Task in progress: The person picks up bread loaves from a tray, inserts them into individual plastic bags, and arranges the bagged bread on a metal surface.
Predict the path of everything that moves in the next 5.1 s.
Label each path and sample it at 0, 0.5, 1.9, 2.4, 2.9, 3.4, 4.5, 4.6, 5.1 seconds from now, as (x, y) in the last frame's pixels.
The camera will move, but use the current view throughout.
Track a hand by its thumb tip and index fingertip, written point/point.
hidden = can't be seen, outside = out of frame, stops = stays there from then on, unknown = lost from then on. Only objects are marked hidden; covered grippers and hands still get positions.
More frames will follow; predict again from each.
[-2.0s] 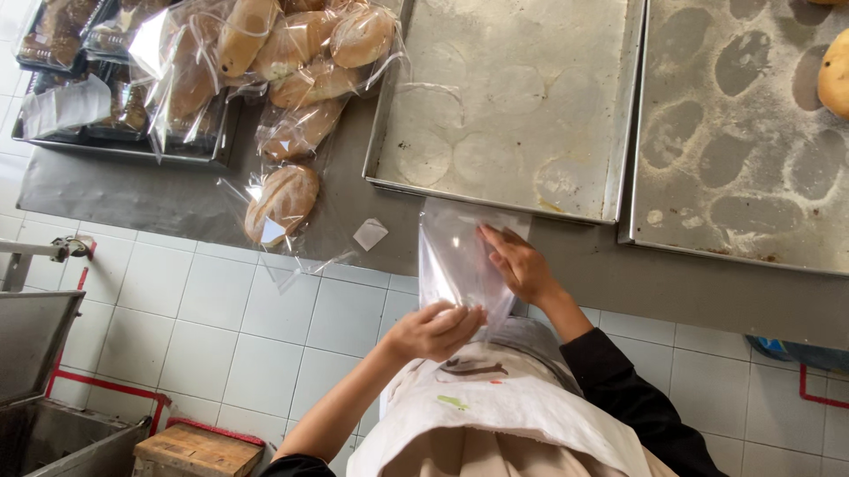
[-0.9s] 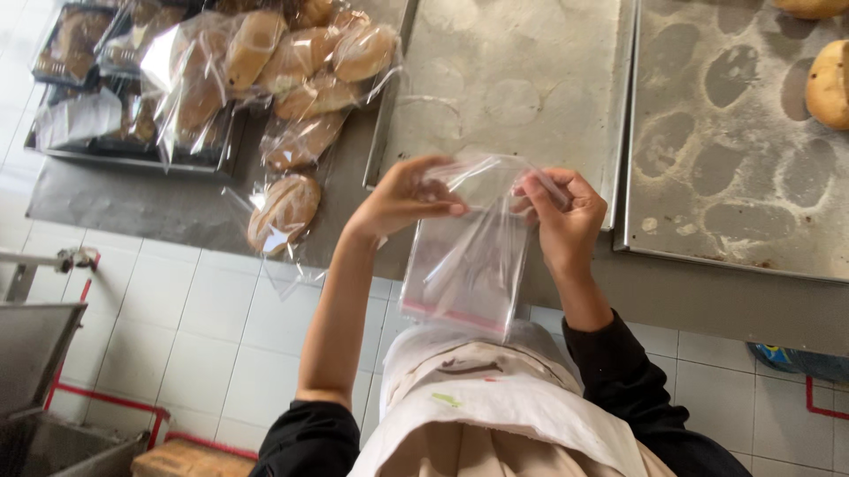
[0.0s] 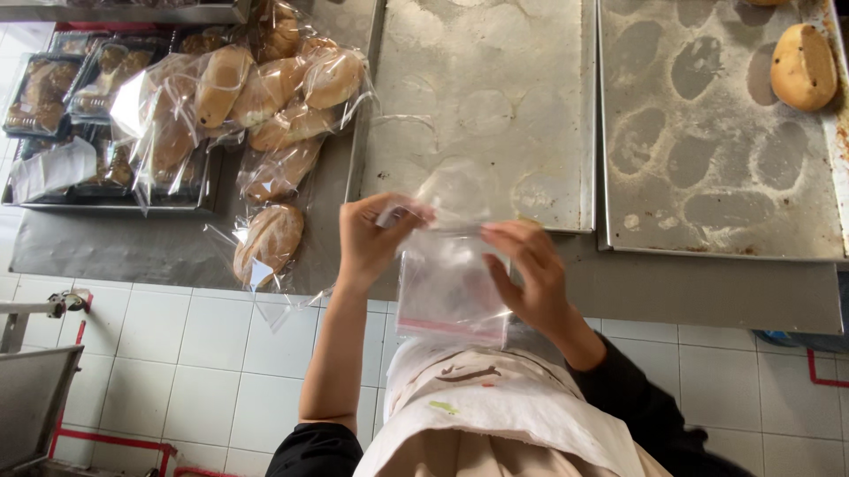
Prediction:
oval bread loaf: (804, 68) (804, 68) (804, 68) (789, 48) (610, 211) (506, 223) (420, 211) (412, 211) (305, 220)
clear plastic bag: (454, 219) (461, 241) (511, 271) (517, 240) (493, 182) (471, 180) (424, 222) (416, 222) (310, 230)
left hand: (425, 212)/(425, 209) (450, 224)/(439, 229) (485, 218)/(494, 221) (476, 195)/(486, 198) (475, 177)/(484, 171) (514, 249)/(518, 207) (420, 239)/(404, 213) (410, 245)/(395, 215) (287, 252)/(296, 233)
right hand: (485, 251)/(492, 225) (501, 209)/(504, 213) (741, 88)/(809, 45) (764, 62)/(811, 41) (676, 198)/(607, 206) (557, 219)/(519, 218) (449, 254)/(446, 231) (438, 247)/(437, 225) (333, 228)/(310, 208)

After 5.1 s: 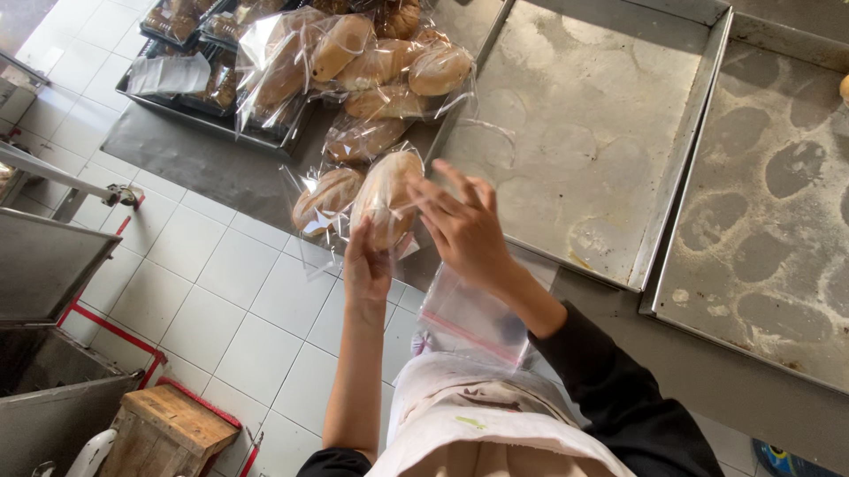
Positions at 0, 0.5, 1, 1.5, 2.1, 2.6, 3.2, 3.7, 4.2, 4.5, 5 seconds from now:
oval bread loaf: (387, 199) (327, 175) (314, 187) stops
oval bread loaf: (845, 89) (845, 89) (845, 89) (845, 89) (845, 89) (845, 89) (845, 89) (845, 89) (845, 89) outside outside
clear plastic bag: (386, 209) (325, 186) (316, 202) stops
clear plastic bag: hidden hidden hidden (503, 295) (536, 301) (525, 324) (534, 314) (595, 330) (537, 249) (534, 231) (560, 208)
left hand: (363, 223)/(373, 209) (316, 208)/(323, 191) (353, 230)/(316, 228) (502, 276)/(483, 258) (517, 277)/(515, 270) (517, 291)/(510, 282) (555, 265)/(563, 270) (596, 296)/(612, 286) (520, 228)/(528, 229) (516, 208)/(523, 210) (545, 182)/(552, 184)
right hand: (423, 217)/(410, 191) (370, 259)/(355, 226) (530, 288)/(548, 269) (541, 299)/(554, 297) (629, 281)/(632, 277) (569, 294)/(572, 293) (550, 323)/(558, 313) (574, 352)/(560, 323) (830, 145)/outside outside outside

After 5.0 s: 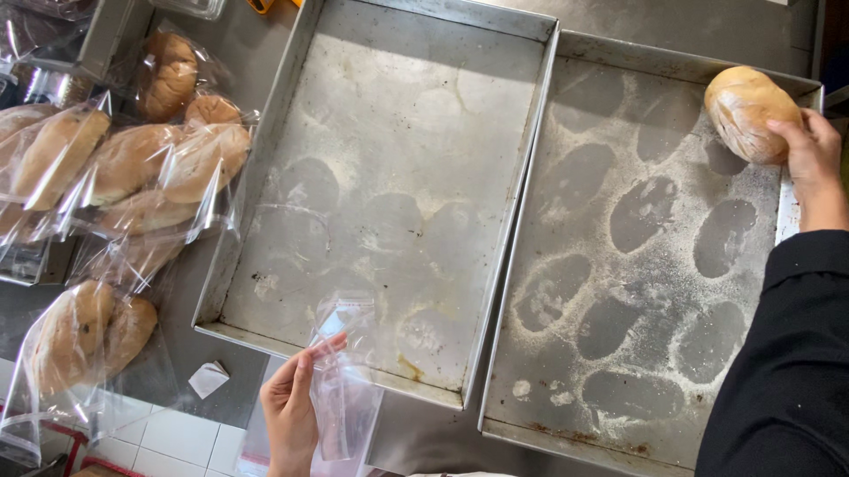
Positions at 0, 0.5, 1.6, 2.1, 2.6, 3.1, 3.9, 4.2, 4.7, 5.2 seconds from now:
oval bread loaf: (752, 114) (545, 351) (265, 420) (96, 408) outside outside outside outside outside outside
clear plastic bag: (342, 371) (388, 382) (260, 414) (116, 421) outside outside outside outside outside outside
left hand: (306, 356)/(328, 344) (328, 361)/(347, 347) (233, 474)/(205, 406) (82, 474)/(102, 401) outside/(6, 352) outside outside outside outside outside
right hand: (770, 120)/(785, 105) (605, 354)/(571, 345) (330, 428)/(316, 403) (123, 454)/(140, 417) (32, 394)/(43, 367) outside outside outside outside outside

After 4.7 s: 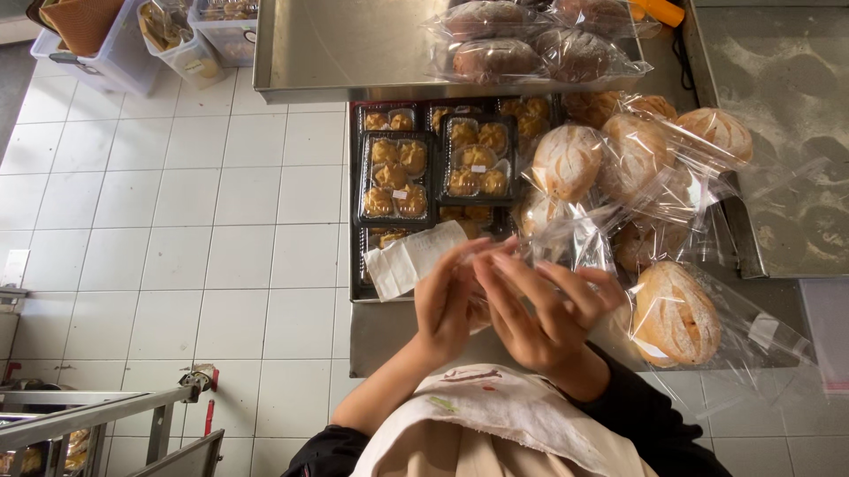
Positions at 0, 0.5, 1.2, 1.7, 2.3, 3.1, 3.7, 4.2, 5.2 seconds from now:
oval bread loaf: (480, 302) (493, 250) (487, 239) (490, 265) (437, 187) (430, 221) (427, 199) (306, 76) (315, 63)
clear plastic bag: (497, 285) (535, 234) (478, 213) (488, 251) (437, 188) (429, 226) (424, 204) (309, 77) (315, 63)
left hand: (464, 270)/(479, 241) (450, 232)/(454, 211) (461, 211)/(440, 177) (408, 219)/(423, 219) (368, 198)/(377, 203) (374, 227)/(370, 233) (432, 227)/(446, 200) (282, 49)/(237, 59) (539, 228)/(546, 218)
right hand: (489, 280)/(485, 268) (761, 118)/(766, 116) (502, 214)/(500, 203) (578, 227)/(561, 230) (512, 194)/(505, 200) (475, 231)/(480, 239) (486, 227)/(473, 242) (492, 235)/(476, 243) (604, 223)/(601, 227)

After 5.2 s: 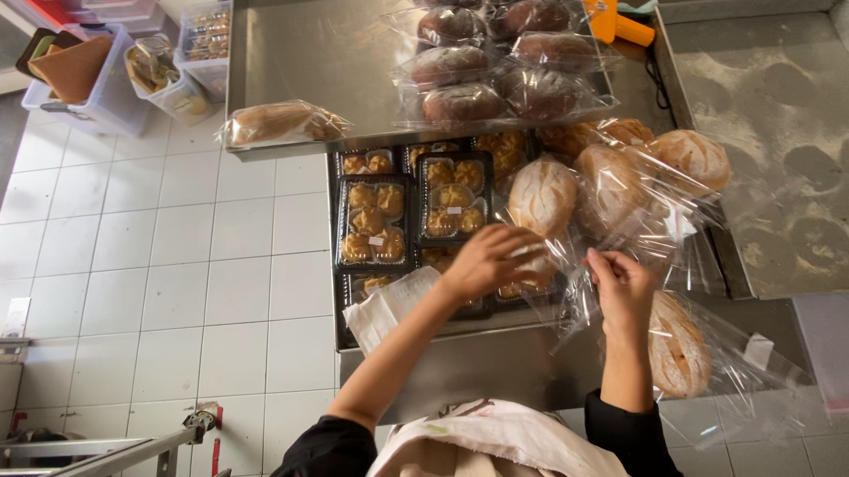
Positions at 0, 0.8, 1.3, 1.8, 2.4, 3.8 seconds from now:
bread loaf in clear bag: (543, 197) (534, 227) (485, 311) (475, 313) (480, 317) (475, 297)
left hand: (524, 265)/(530, 255) (508, 207)/(501, 206) (492, 278)/(475, 248) (465, 277)/(457, 257) (469, 284)/(465, 260) (407, 244)/(438, 237)
right hand: (591, 254)/(588, 257) (581, 239)/(580, 230) (511, 264)/(511, 256) (483, 280)/(484, 264) (568, 241)/(561, 240) (492, 266)/(472, 241)

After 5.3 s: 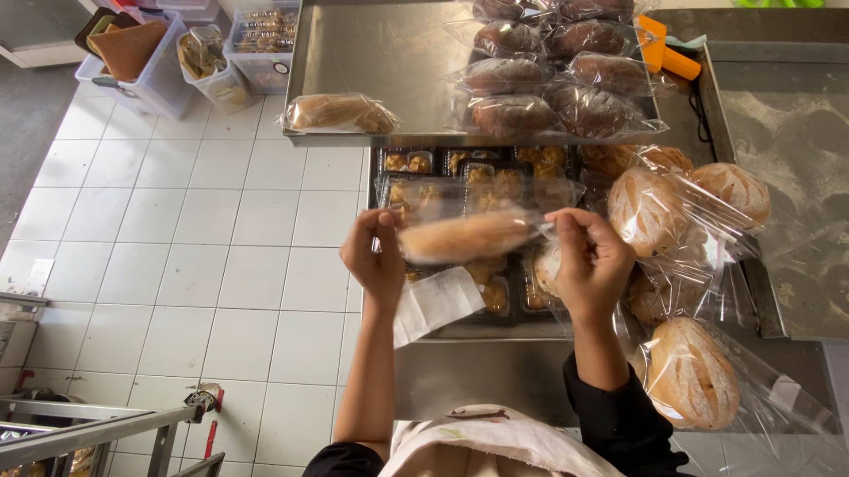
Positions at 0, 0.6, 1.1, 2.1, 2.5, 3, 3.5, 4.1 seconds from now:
bread loaf in clear bag: (466, 236) (453, 207) (457, 208) (453, 215) (448, 215) (396, 91) (332, 84) (343, 73)
left hand: (385, 212)/(395, 218) (383, 237)/(392, 238) (387, 239)/(394, 240) (489, 278)/(475, 223) (462, 261)/(481, 223) (362, 26)/(346, 3) (293, 54)/(263, 56) (549, 326)/(576, 331)
right hand: (561, 219)/(551, 221) (626, 238)/(654, 232) (500, 259)/(493, 257) (503, 241)/(497, 261) (503, 233)/(496, 260) (530, 253)/(509, 273) (613, 289)/(599, 294) (662, 315)/(665, 326)

